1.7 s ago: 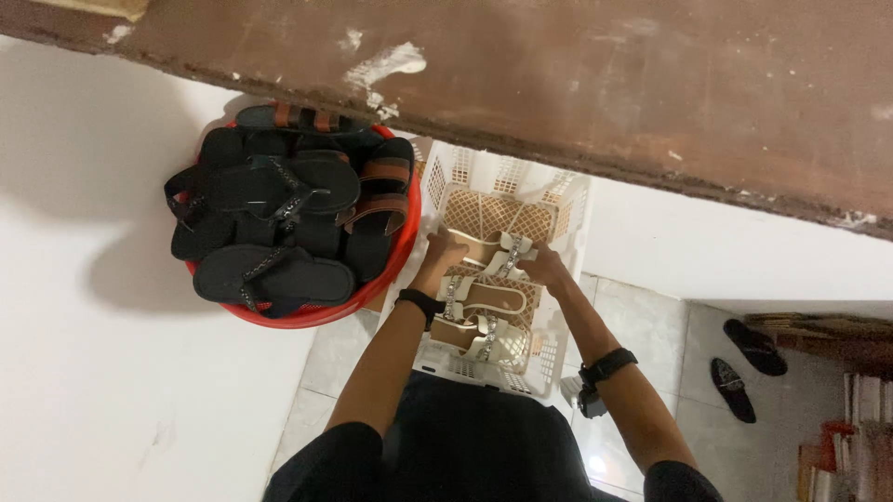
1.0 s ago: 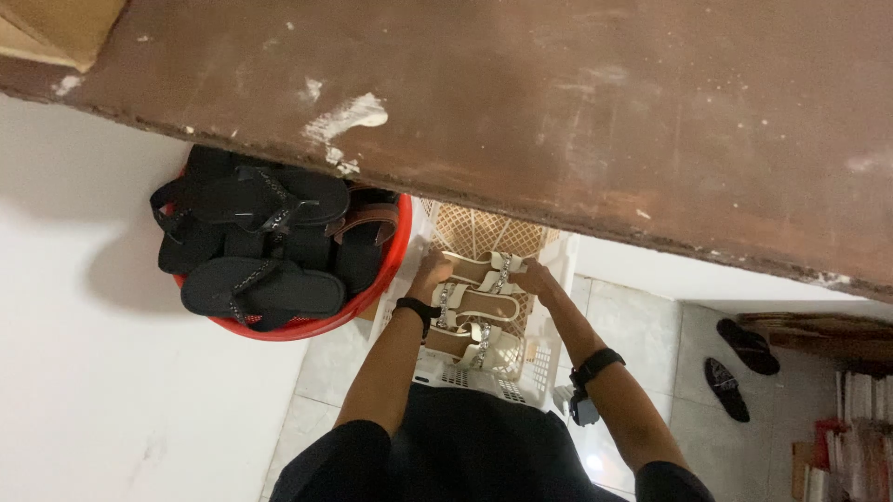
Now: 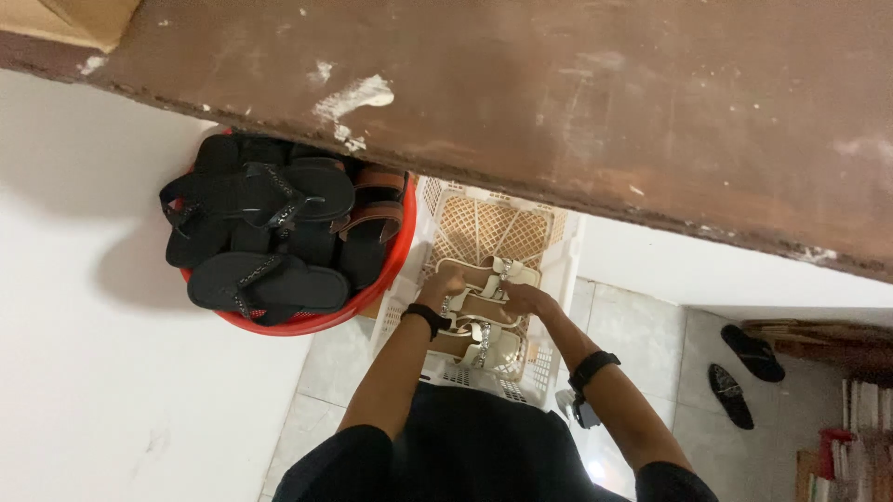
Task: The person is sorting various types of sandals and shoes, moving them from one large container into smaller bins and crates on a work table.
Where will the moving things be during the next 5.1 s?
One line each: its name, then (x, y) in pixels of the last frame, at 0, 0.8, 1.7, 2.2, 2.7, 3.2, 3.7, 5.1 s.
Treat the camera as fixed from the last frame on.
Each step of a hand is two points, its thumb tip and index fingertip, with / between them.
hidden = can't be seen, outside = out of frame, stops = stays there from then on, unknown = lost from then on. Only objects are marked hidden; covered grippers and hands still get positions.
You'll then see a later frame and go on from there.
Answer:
left hand: (458, 282)/(456, 277) (495, 281)/(495, 255) outside outside outside outside outside outside
right hand: (502, 310)/(501, 280) (580, 301)/(586, 267) outside outside outside outside outside outside

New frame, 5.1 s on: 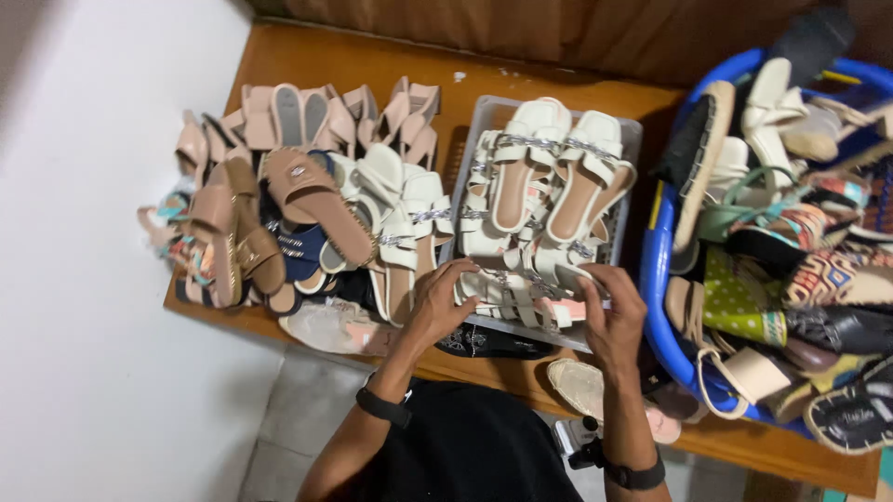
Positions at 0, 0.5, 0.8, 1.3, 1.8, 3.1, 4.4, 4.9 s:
cream slide sandal with silver chain: (519, 296) (414, 361) (314, 420) outside outside outside outside outside
left hand: (478, 299)/(475, 269) (365, 376)/(360, 343) outside/(217, 489) outside outside outside outside outside
right hand: (581, 279)/(583, 271) (389, 338)/(384, 323) (281, 417)/(264, 388) outside outside outside outside outside

